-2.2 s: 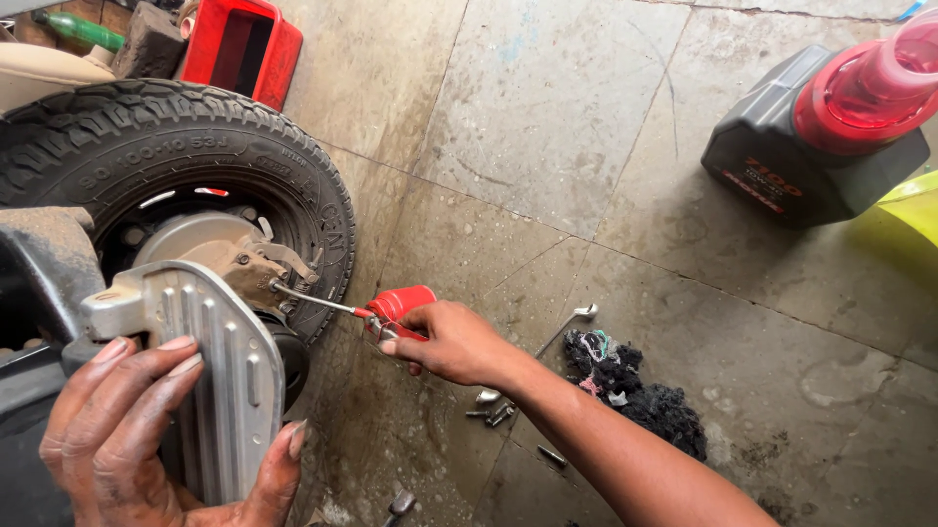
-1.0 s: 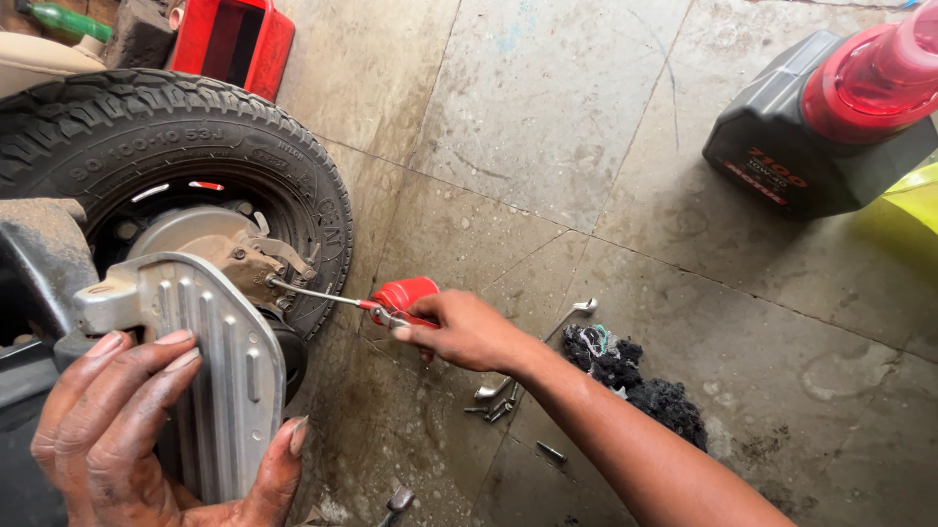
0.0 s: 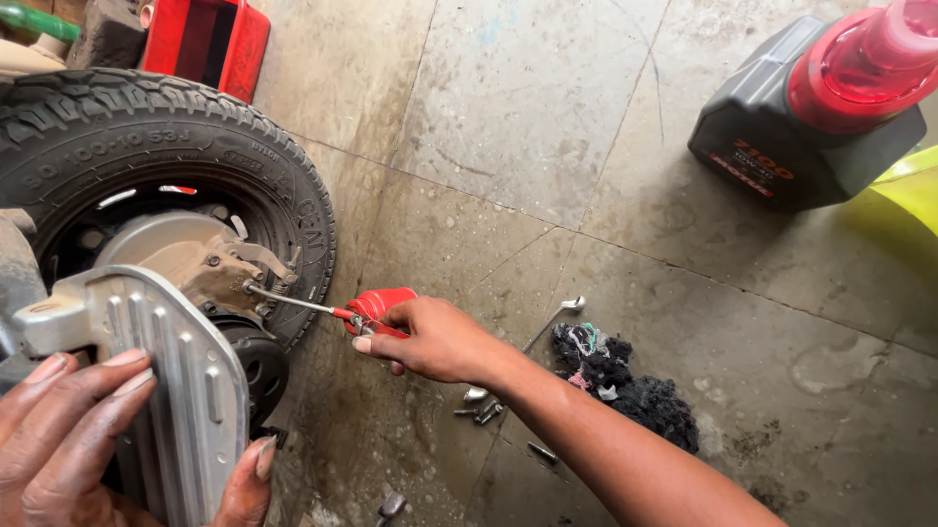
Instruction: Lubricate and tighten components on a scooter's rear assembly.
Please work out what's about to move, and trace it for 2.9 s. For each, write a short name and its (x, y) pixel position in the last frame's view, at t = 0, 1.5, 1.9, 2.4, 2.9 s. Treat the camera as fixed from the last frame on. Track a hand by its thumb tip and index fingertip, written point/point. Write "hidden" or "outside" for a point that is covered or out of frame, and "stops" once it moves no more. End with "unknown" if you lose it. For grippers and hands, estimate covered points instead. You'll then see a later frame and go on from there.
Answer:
left hand: (235, 431)/(117, 396) (277, 432)/(147, 393) (270, 430)/(142, 387) (265, 426)/(135, 377) (250, 428)/(108, 392)
right hand: (363, 345)/(385, 354) (370, 346)/(392, 354) (376, 347)/(392, 356) (378, 341)/(394, 351) (384, 334)/(396, 342)

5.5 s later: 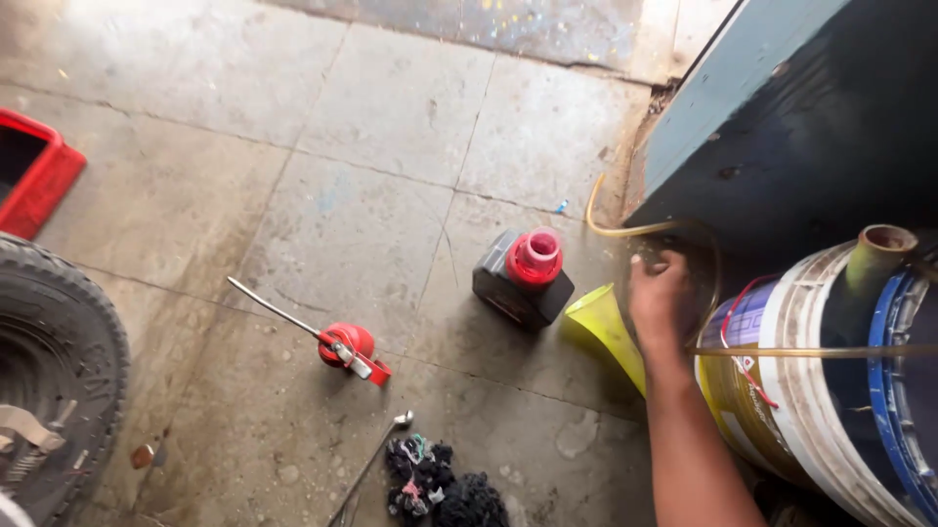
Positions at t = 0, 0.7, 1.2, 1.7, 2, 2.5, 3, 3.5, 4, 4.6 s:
larger steel hex bolt: hidden hidden (185, 462) (83, 429) (69, 432) (68, 435) (68, 437) (61, 436) (54, 434) (52, 435)
right hand: (633, 258)/(655, 255) (580, 333)/(582, 321) (164, 480)/(175, 466) (79, 445)/(102, 421) (60, 447)/(84, 427) (56, 426)/(92, 448) (94, 465)/(112, 448) (47, 445)/(92, 453) (41, 443)/(81, 427) (41, 452)/(81, 439)

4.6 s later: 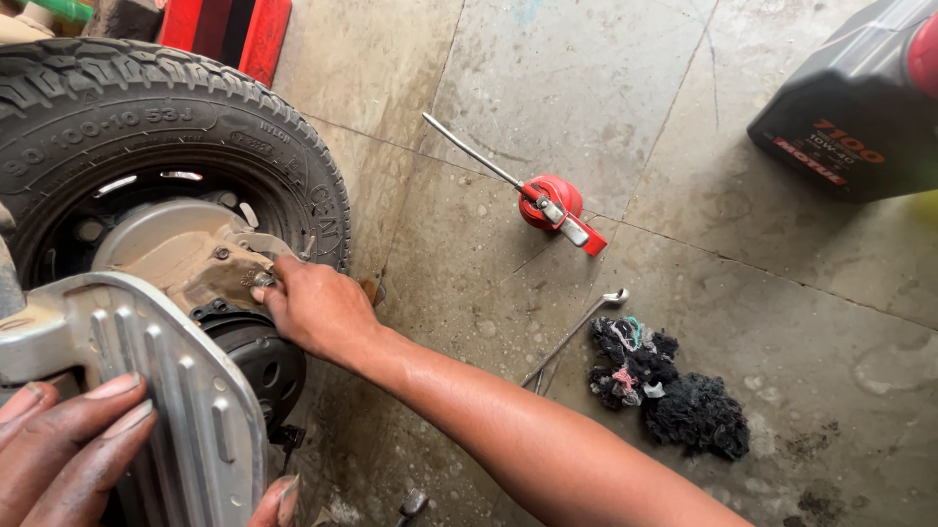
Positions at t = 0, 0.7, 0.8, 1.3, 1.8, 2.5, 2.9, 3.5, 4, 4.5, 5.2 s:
left hand: (128, 460)/(147, 425) (133, 466)/(141, 425) (139, 471)/(138, 424) (129, 467)/(141, 426) (125, 466)/(136, 430) (108, 471)/(135, 432) (99, 465)/(127, 432) (105, 467)/(134, 429) (112, 462)/(136, 428) (310, 461)/(169, 412) (289, 484)/(149, 434)
right hand: (254, 291)/(284, 285) (255, 280)/(284, 288) (260, 272)/(275, 301) (256, 274)/(283, 292) (262, 267)/(272, 305) (257, 273)/(270, 300) (254, 280)/(268, 304) (262, 269)/(270, 303) (253, 284)/(275, 301) (301, 286)/(320, 290) (361, 281)/(358, 282)

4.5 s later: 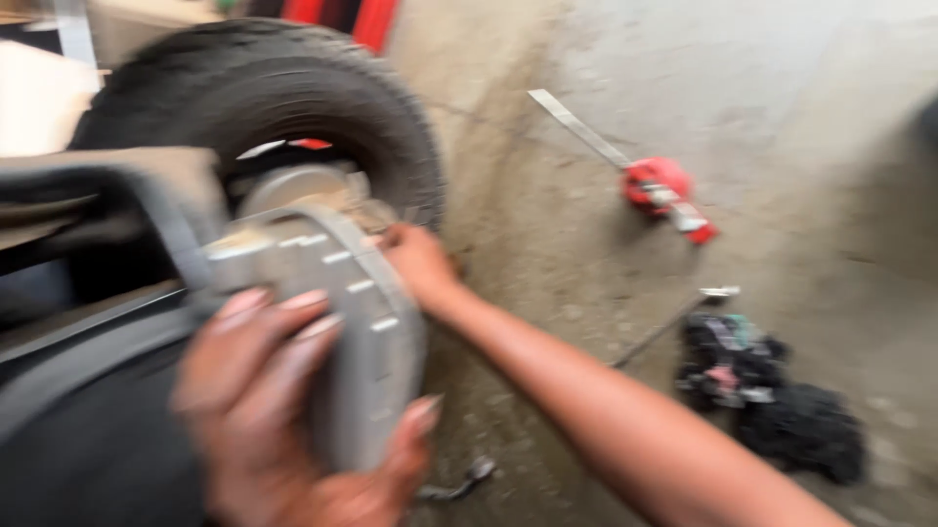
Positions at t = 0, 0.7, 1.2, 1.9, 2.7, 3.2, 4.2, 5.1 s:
left hand: (420, 391)/(308, 327) (405, 408)/(297, 342) (415, 412)/(312, 348) (423, 396)/(320, 333) (422, 395)/(330, 345) (396, 397)/(317, 352) (396, 392)/(312, 351) (346, 413)/(284, 357)
right hand: (368, 248)/(383, 254) (421, 250)/(417, 250) (393, 259)/(385, 283) (380, 264)/(385, 267) (379, 274)/(384, 266) (375, 276)/(377, 263) (374, 271)/(378, 262) (369, 279)/(371, 264)

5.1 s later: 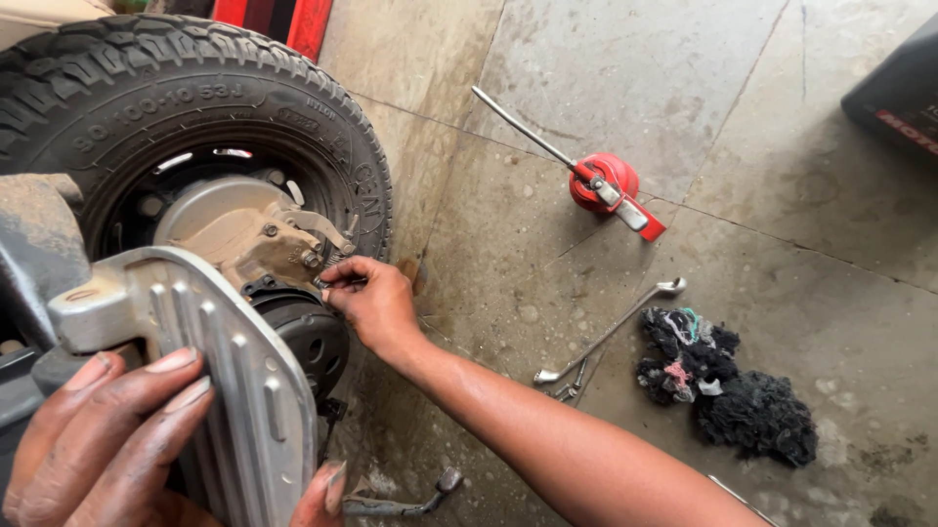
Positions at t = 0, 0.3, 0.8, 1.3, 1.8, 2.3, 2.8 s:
left hand: (273, 457)/(194, 400) (256, 453)/(190, 403) (264, 462)/(188, 404) (266, 461)/(186, 402) (234, 449)/(184, 403) (196, 445)/(182, 403) (268, 461)/(200, 400)
right hand: (325, 295)/(327, 279) (326, 288)/(330, 280) (324, 294)/(332, 282) (326, 294)/(329, 279) (325, 291)/(329, 281) (325, 282)/(336, 297) (328, 280)/(332, 304)

